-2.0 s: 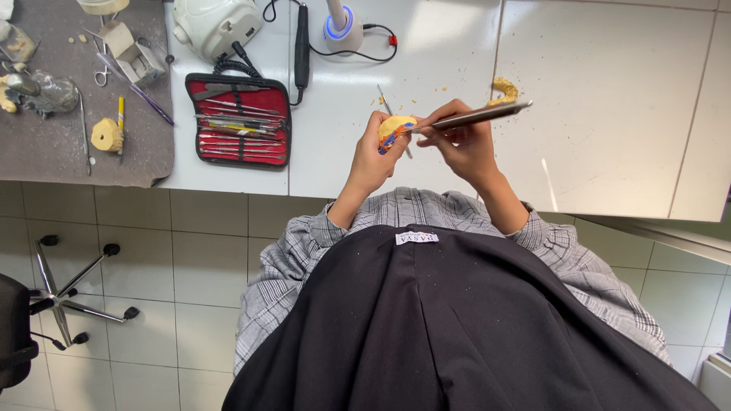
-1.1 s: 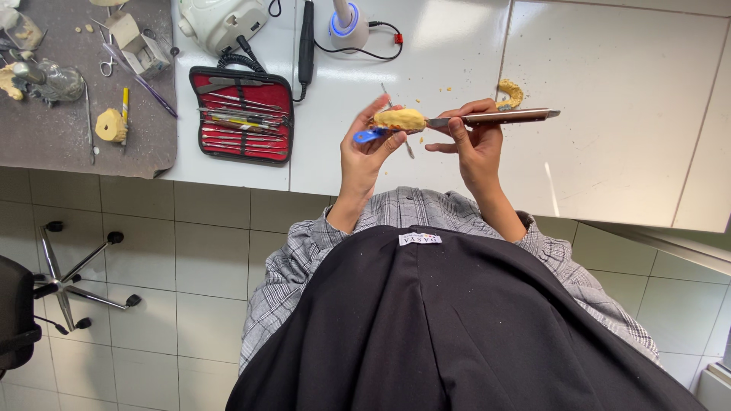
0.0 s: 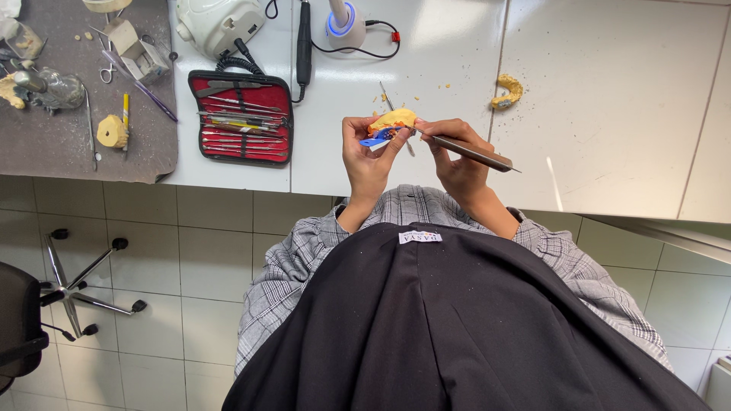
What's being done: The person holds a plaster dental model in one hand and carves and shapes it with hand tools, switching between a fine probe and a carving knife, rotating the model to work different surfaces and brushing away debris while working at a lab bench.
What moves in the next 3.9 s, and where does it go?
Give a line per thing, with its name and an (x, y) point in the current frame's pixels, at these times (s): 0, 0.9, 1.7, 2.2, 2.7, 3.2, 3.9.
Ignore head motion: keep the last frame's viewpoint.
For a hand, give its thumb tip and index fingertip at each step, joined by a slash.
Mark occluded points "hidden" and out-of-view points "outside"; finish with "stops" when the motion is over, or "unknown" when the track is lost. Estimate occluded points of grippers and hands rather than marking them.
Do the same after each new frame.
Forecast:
wooden-handled plaster knife: (464, 150) (475, 145) (486, 143) (464, 162) (467, 153) (461, 159) (479, 132)
left hand: (402, 132)/(378, 120) (405, 134)/(381, 120) (407, 137)/(388, 112) (409, 137)/(391, 103) (413, 136)/(395, 106) (410, 135)/(392, 106) (408, 131)/(388, 98)
right hand: (424, 134)/(429, 129) (431, 132)/(442, 125) (439, 134)/(449, 126) (419, 141)/(427, 138) (424, 135)/(433, 130) (418, 137)/(424, 133) (433, 128)/(442, 119)

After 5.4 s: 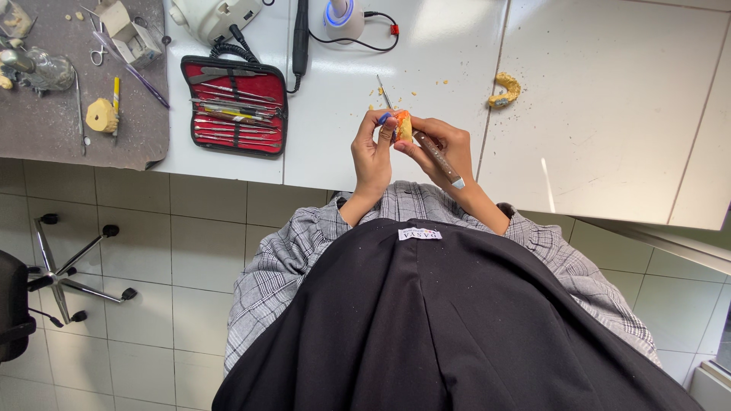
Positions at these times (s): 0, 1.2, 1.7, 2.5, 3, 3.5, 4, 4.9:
yellow plaster dental model in blue impression tray: (401, 126) (391, 132) (392, 129) (418, 118) (409, 124) stops
wooden-handled plaster knife: (435, 154) (421, 158) (444, 146) (455, 136) (447, 144) (444, 145) (444, 144) (450, 148)
left hand: (392, 121)/(397, 117) (373, 119)/(383, 125) (376, 144)/(382, 120) (408, 128)/(406, 109) (406, 126)/(405, 112) (409, 126)/(400, 115) (406, 125)/(399, 117) (411, 138)/(407, 117)
right hand: (395, 147)/(405, 118) (388, 151)/(396, 122) (414, 130)/(409, 116) (422, 125)/(425, 107) (410, 135)/(417, 114) (407, 137)/(414, 115) (408, 137)/(410, 121) (412, 137)/(420, 124)

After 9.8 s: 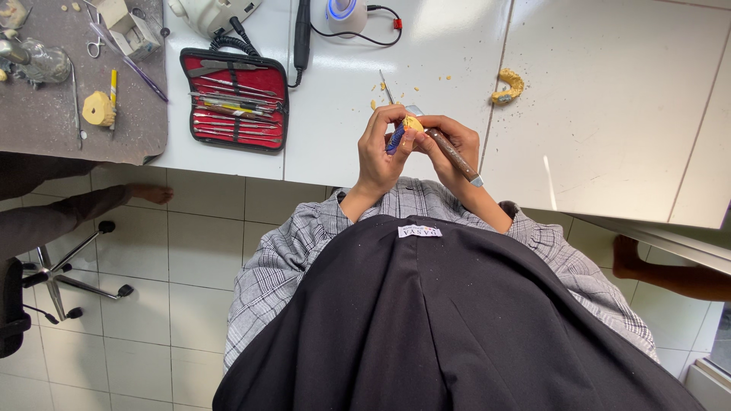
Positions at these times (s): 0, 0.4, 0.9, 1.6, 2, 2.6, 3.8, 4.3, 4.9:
wooden-handled plaster knife: (448, 148) (443, 143) (446, 146) (449, 142) (445, 146) (444, 142) (456, 134) (443, 142) (439, 150)
left hand: (415, 131)/(406, 116) (412, 123)/(401, 110) (409, 124)/(403, 113) (412, 125)/(403, 111) (415, 130)/(400, 112) (412, 125)/(398, 108) (406, 114)/(393, 90) (401, 112)/(405, 90) (389, 111)/(409, 100)
right hand: (417, 133)/(415, 122) (413, 133)/(409, 121) (414, 129)/(412, 120) (416, 130)/(414, 119) (415, 132)/(418, 119) (416, 126)/(417, 113) (416, 135)/(424, 99) (404, 140)/(411, 120) (401, 144)/(407, 127)

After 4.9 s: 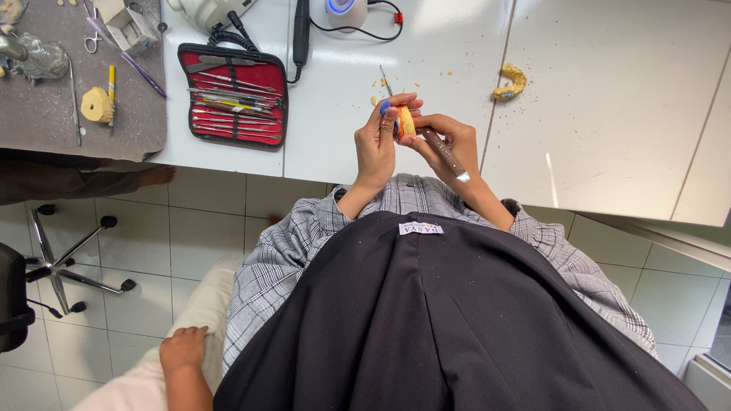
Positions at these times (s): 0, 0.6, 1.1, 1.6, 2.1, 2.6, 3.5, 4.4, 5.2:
yellow plaster dental model in blue impression tray: (404, 121) (405, 119) (406, 116) (402, 115) (400, 117) (404, 118) (402, 126) (425, 103) (408, 116)
wooden-handled plaster knife: (441, 147) (440, 142) (440, 141) (437, 143) (437, 143) (440, 140) (429, 146) (469, 123) (448, 139)
left hand: (391, 108)/(411, 97) (395, 108)/(408, 90) (389, 109)/(412, 97) (389, 107)/(405, 98) (382, 105)/(406, 97) (403, 116)/(415, 95) (395, 121)/(410, 93) (435, 154)/(409, 86) (410, 118)/(402, 109)
right hand: (402, 141)/(409, 124) (400, 137)/(414, 119) (404, 136)/(422, 116) (399, 134)/(419, 116) (398, 136)/(418, 117) (402, 134)/(414, 111) (394, 138)/(408, 113) (435, 112)/(430, 102) (411, 131)/(415, 114)

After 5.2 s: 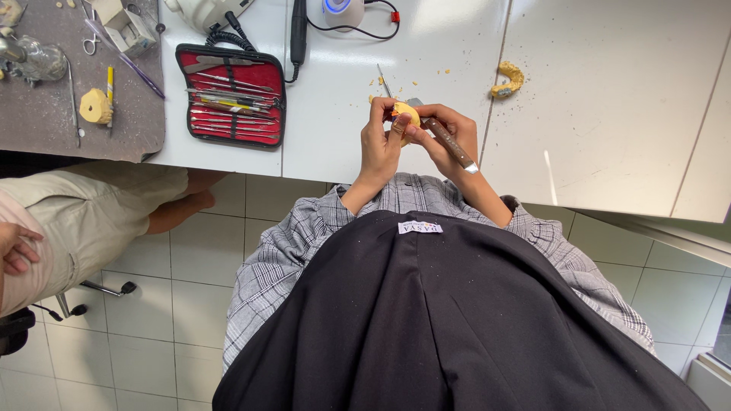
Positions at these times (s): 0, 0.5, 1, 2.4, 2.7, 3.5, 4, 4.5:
left hand: (407, 116)/(399, 108) (414, 119)/(405, 100) (418, 117)/(401, 98) (409, 112)/(399, 98) (410, 116)/(405, 97) (416, 120)/(401, 106) (413, 117)/(404, 98) (419, 126)/(408, 106)
right hand: (409, 130)/(412, 113) (416, 125)/(422, 108) (413, 123)/(418, 105) (416, 115)/(415, 101) (416, 119)/(416, 104) (418, 115)/(420, 105) (418, 115)/(419, 102) (414, 123)/(422, 109)

